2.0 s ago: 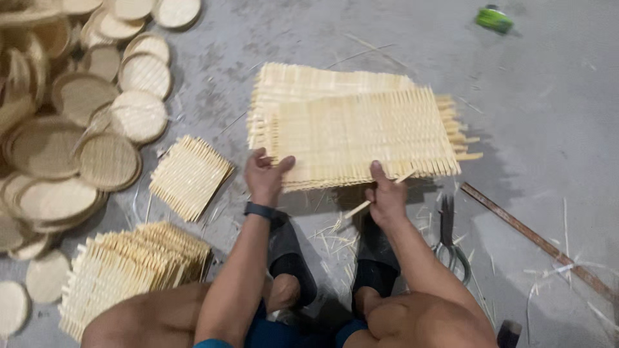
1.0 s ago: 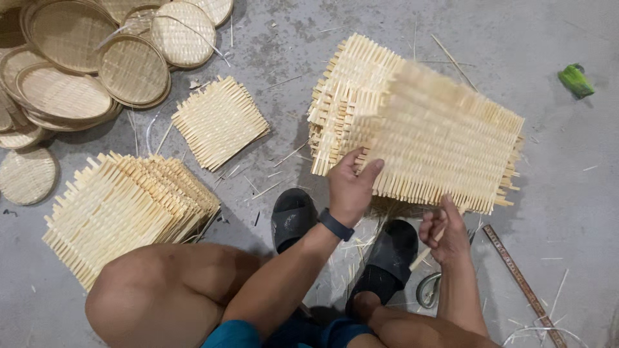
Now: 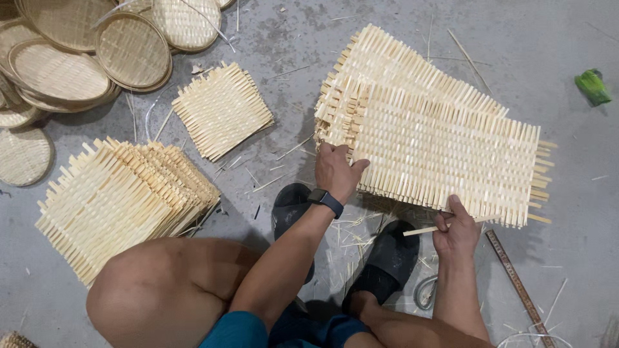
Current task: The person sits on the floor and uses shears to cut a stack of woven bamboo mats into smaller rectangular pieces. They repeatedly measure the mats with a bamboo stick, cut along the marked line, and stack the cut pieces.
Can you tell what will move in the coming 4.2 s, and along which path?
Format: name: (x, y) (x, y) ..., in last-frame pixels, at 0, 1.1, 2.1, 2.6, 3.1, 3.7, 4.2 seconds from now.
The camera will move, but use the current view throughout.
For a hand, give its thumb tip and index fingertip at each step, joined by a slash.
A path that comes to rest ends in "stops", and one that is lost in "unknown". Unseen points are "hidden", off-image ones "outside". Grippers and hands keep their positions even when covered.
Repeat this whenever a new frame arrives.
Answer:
woven bamboo mat: (445, 155) (443, 153) (440, 157) (445, 161) (447, 164) (504, 164) (493, 163)
bamboo measuring stick: (450, 224) (448, 220) (384, 168) (393, 171) (399, 175) (420, 169) (415, 170)
left hand: (366, 165)/(347, 153) (369, 168)/(347, 138) (368, 171)/(362, 146) (371, 165)/(362, 154) (376, 167)/(370, 154) (383, 200)/(396, 191) (422, 177)/(424, 172)
right hand: (453, 198)/(459, 196) (451, 196)/(456, 195) (397, 171)/(398, 165) (406, 186)/(411, 204) (445, 195)/(438, 183) (475, 197)/(465, 179) (467, 199)/(460, 185)

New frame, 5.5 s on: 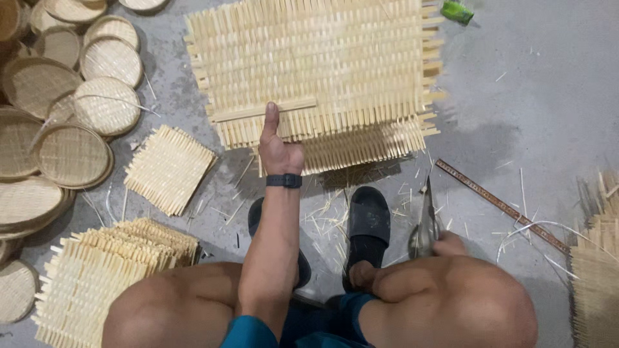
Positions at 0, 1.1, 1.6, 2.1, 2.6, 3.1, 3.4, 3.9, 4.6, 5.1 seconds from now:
woven bamboo mat: (314, 66) (333, 75) (336, 77) (335, 84) (340, 89) (341, 93) (334, 98) (293, 108) (296, 110) (296, 113)
bamboo measuring stick: (263, 110) (285, 118) (286, 119) (291, 123) (294, 126) (296, 130) (296, 132) (293, 132) (295, 136) (295, 137)
metal shears: (427, 222) (349, 178) (345, 173) (347, 162) (345, 162) (346, 151) (347, 147) (351, 146) (347, 122) (337, 128)
left hand: (268, 109)/(276, 102) (290, 116)/(297, 111) (293, 119)/(299, 115) (298, 121)/(297, 118) (301, 125)/(303, 127) (304, 127)/(302, 125) (304, 127)/(298, 125) (300, 128)/(300, 128) stops
right hand: (441, 232)/(459, 225) (335, 185)/(339, 192) (331, 181)/(341, 197) (333, 174)/(336, 188) (335, 172)/(337, 187) (336, 165)/(338, 173) (336, 159)/(340, 174) (343, 159)/(344, 173) (337, 128)/(331, 129) (337, 138)/(334, 146)

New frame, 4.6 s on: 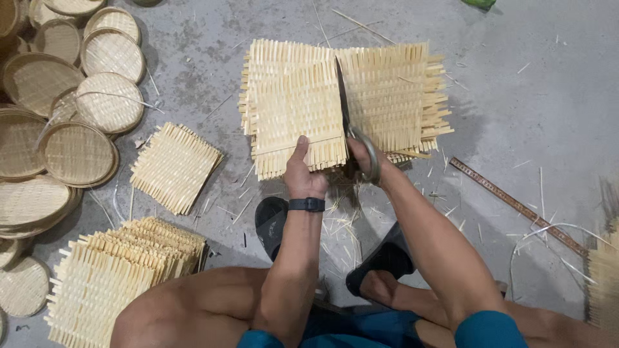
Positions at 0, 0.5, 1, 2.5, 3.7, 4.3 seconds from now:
woven bamboo mat: (298, 118) (298, 120) (254, 85) (417, 89) (384, 82) (127, 115)
square woven bamboo piece: (385, 101) (385, 101) (385, 101) (421, 89) (391, 86) (133, 117)
bamboo measuring stick: (297, 145) (297, 145) (264, 128) (322, 77) (312, 73) (182, 179)
metal shears: (351, 128) (340, 131) (357, 218) (359, 213) stops
left hand: (303, 139)/(305, 136) (301, 140)/(303, 135) (268, 128)/(275, 114) (347, 104)/(343, 94) (341, 92)/(326, 92) (146, 148)/(153, 154)
right hand: (341, 136)/(335, 136) (341, 143)/(337, 151) (364, 233)/(371, 222) (485, 126)/(452, 93) (415, 160)/(424, 151) (446, 173)/(446, 174)

